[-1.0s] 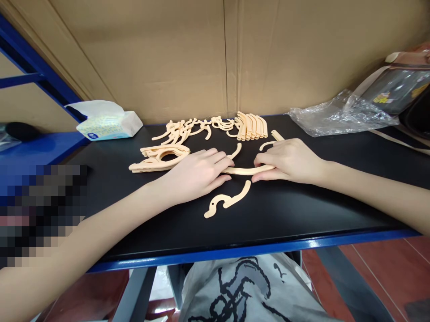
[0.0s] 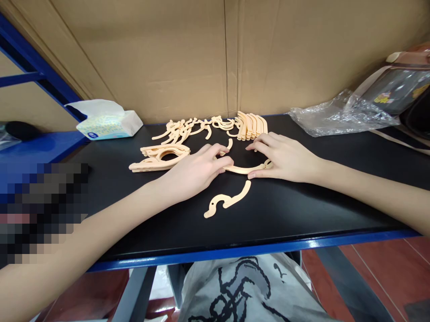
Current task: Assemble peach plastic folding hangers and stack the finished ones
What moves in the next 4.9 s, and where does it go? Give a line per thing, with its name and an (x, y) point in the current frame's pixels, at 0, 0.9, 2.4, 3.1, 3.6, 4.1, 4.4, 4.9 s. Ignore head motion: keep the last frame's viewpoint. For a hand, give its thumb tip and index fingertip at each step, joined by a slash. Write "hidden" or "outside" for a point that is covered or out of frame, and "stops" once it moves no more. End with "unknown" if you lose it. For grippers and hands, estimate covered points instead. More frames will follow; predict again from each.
left hand: (223, 168)/(228, 168) (219, 170)/(237, 169) (228, 172)/(238, 162) (233, 177)/(237, 163) stops
right hand: (250, 179)/(248, 151) (250, 177)/(245, 152) (254, 162)/(250, 158) (252, 187)/(252, 178) (252, 188)/(250, 178) (252, 188)/(247, 182) (252, 188)/(247, 182) (251, 185)/(249, 182)

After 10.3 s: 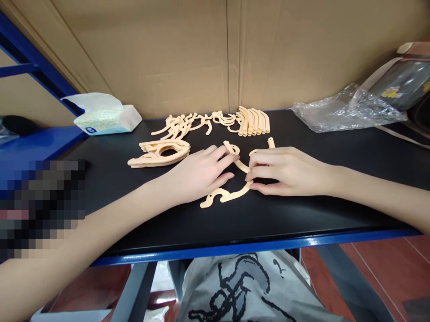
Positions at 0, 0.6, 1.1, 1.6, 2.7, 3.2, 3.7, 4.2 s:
peach hinged hanger body: (246, 168) (246, 168) (249, 171) (250, 172) (250, 173) (250, 173) (250, 179) (233, 183)
peach plastic hanger hook: (225, 195) (229, 189) (235, 182) (240, 165) (245, 163) (252, 156) (262, 150) (262, 152)
left hand: (232, 176)/(236, 159) (233, 175)/(236, 160) (233, 175)/(235, 162) (222, 163)/(232, 167) (234, 161)/(232, 159) (244, 177)/(239, 167) (238, 181)/(241, 171) (236, 176)/(222, 175)
right hand: (253, 187)/(250, 182) (253, 179)/(256, 179) (256, 170)/(253, 172) (262, 153)/(250, 154) (252, 173)/(250, 160) (254, 161)/(249, 154) (255, 155)/(273, 158) (257, 155)/(250, 151)

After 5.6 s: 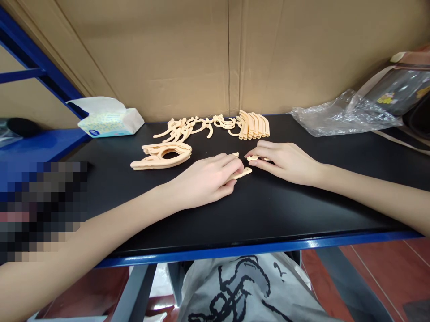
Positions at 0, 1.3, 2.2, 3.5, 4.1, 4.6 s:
peach plastic hanger hook: (261, 159) (259, 165) (259, 165) (259, 173) stops
left hand: (233, 180)/(237, 179) (239, 183)/(227, 184) (241, 180)/(232, 180) (245, 182)/(236, 182) stops
right hand: (252, 161)/(248, 161) (254, 167)/(259, 172) (252, 169)/(253, 168) (249, 178)/(244, 168) (251, 179)/(249, 174) (248, 182)/(247, 169)

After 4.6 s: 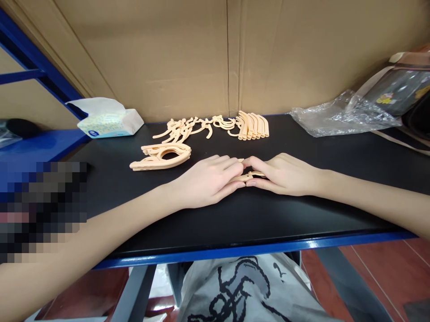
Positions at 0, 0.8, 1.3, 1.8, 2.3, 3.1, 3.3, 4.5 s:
right hand: (248, 182)/(247, 170) (248, 181)/(245, 168) (248, 181)/(245, 169) (249, 181)/(247, 171) (250, 185)/(252, 178) stops

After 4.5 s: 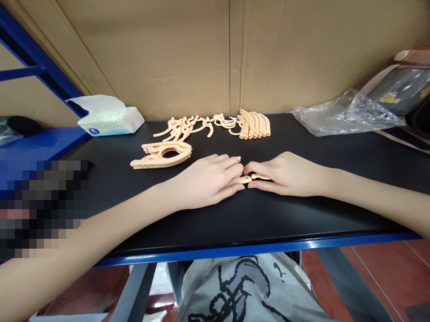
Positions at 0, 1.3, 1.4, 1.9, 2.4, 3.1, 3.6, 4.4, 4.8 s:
peach plastic hanger hook: (262, 177) (264, 177) (264, 177) (264, 177) (264, 178) (264, 176) (271, 154) (266, 167) (276, 138)
left hand: (243, 186)/(234, 183) (243, 187)/(233, 182) (243, 187)/(233, 182) (244, 187)/(233, 183) (243, 187)/(232, 183) (244, 186)/(232, 183) (237, 179)/(232, 181) (240, 186)/(238, 178) (241, 191)/(235, 180)
right hand: (252, 185)/(252, 178) (252, 185)/(252, 178) (252, 185)/(252, 178) (252, 184)/(252, 179) (252, 185)/(252, 178) (253, 180)/(252, 178) (259, 157)/(258, 159) (255, 171)/(253, 169) (267, 144)/(265, 148)

